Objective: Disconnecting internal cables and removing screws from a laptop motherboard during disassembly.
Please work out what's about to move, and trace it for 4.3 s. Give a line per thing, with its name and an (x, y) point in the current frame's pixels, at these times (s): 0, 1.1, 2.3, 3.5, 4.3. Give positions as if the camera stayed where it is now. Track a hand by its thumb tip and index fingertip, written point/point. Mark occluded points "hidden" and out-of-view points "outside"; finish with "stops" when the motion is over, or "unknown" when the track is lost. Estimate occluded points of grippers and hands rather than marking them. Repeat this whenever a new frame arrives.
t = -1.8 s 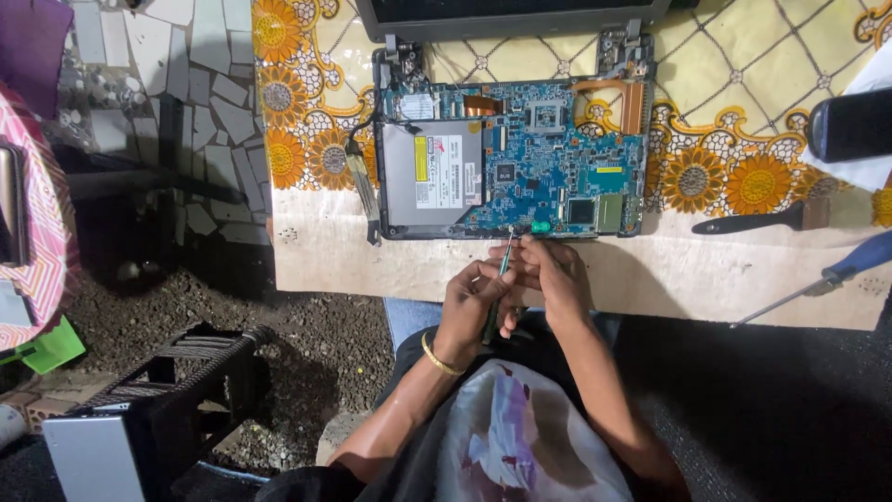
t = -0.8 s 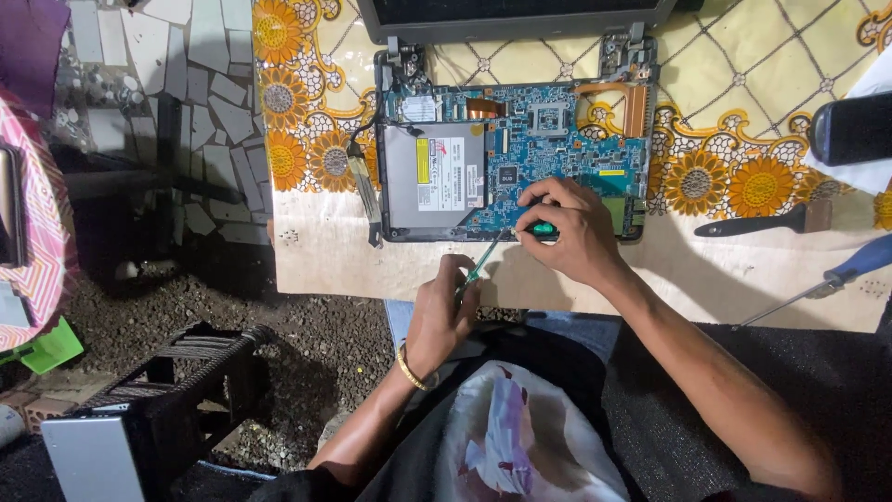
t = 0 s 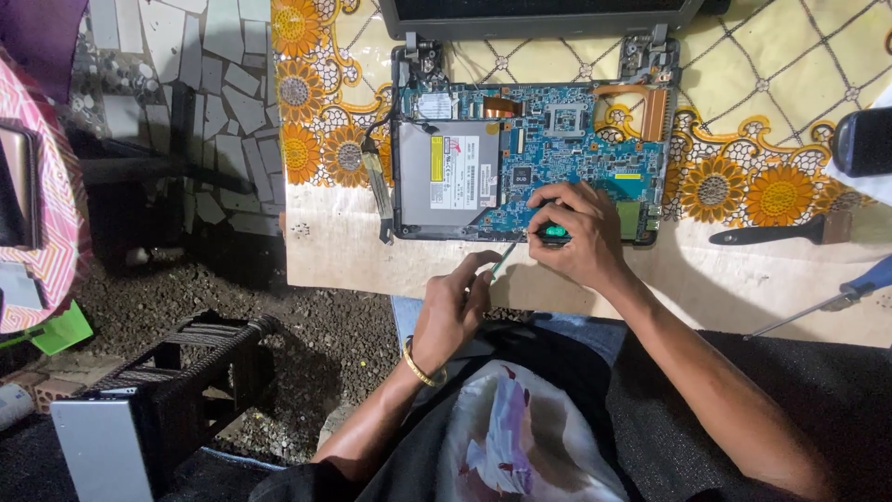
small green screwdriver: (489, 278) (476, 239) (460, 255) (472, 251) (479, 246)
left hand: (486, 280)/(499, 264) (483, 239)/(478, 255) (455, 273)/(467, 273) (477, 258)/(484, 240) (481, 253)/(488, 243)

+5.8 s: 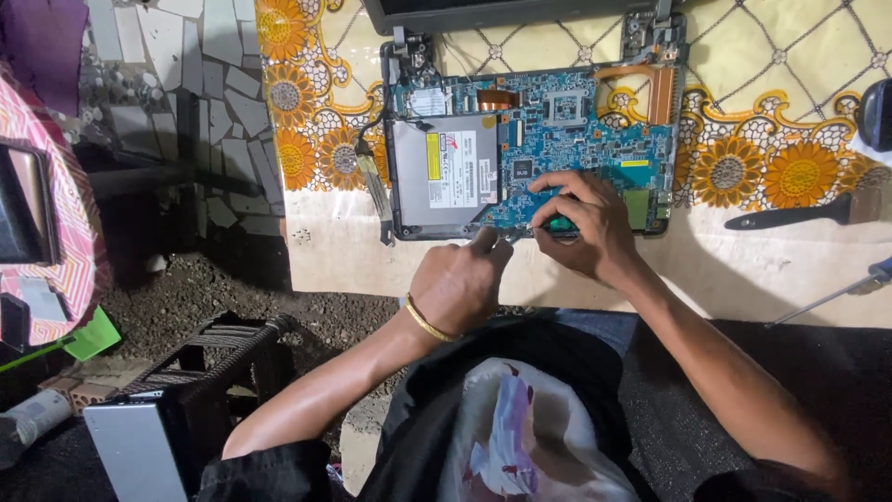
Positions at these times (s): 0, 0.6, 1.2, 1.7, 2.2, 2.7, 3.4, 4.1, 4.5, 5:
small green screwdriver: (499, 241) (497, 240) (462, 279) (457, 276) (476, 261) (463, 260) (464, 269) stops
left hand: (486, 271)/(499, 264) (502, 265)/(504, 255) (470, 289)/(473, 271) (467, 284)/(469, 268) (483, 270)/(485, 256) (468, 268)/(471, 251) (469, 275)/(472, 260) stops
right hand: (537, 229)/(538, 227) (535, 234)/(535, 227) (534, 233)/(540, 227) (535, 225)/(542, 227) (536, 226)/(539, 228) (543, 228)/(538, 227) (567, 233)/(558, 212) (545, 228)/(547, 227) (543, 223)/(544, 225) (540, 229)/(537, 230)

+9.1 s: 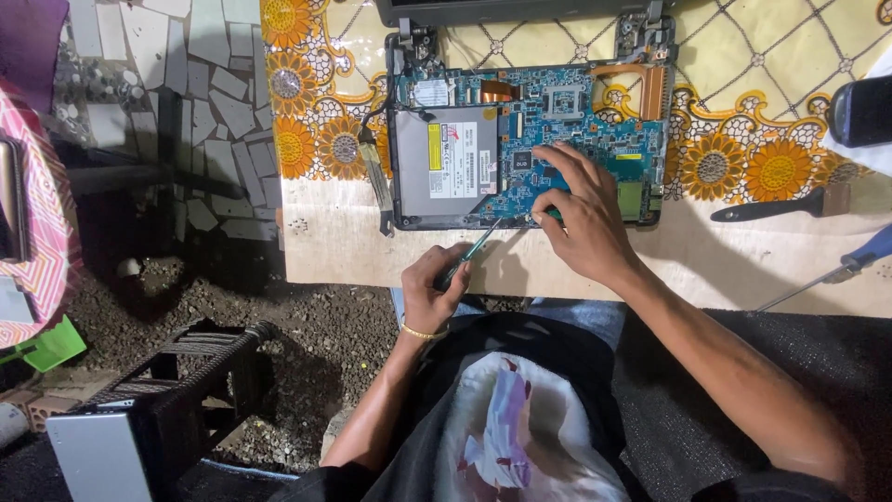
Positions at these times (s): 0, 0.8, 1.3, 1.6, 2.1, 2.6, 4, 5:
small green screwdriver: (468, 255) (468, 255) (470, 254) (470, 255) (470, 255) (472, 255) (534, 241) (484, 256)
left hand: (469, 263)/(472, 252) (469, 262)/(472, 250) (470, 263)/(472, 251) (470, 263)/(472, 252) (471, 263)/(472, 251) (471, 264)/(473, 252) (516, 247)/(537, 224) (489, 265)/(491, 263)

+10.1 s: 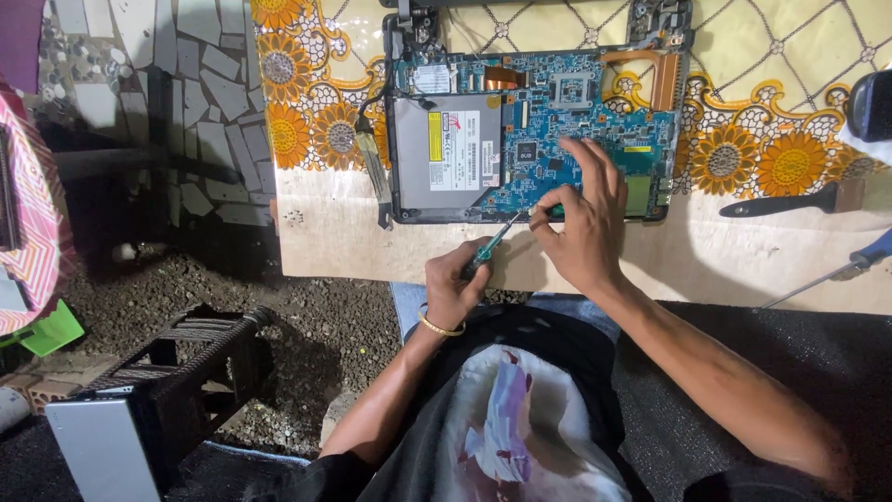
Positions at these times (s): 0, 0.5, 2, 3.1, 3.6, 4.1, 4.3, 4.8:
small green screwdriver: (485, 251) (485, 250) (487, 250) (486, 251) (482, 244) (507, 249) (507, 252) (507, 266)
left hand: (489, 258)/(490, 261) (490, 258)/(491, 260) (490, 258)/(492, 257) (492, 259)/(494, 259) (488, 256)/(484, 229) (507, 265)/(506, 250) (503, 269)/(503, 251) (504, 280)/(506, 264)
right hand: (540, 208)/(547, 212) (538, 209)/(541, 211) (541, 212)/(549, 215) (532, 217)/(536, 201) (527, 425)/(497, 450) unknown

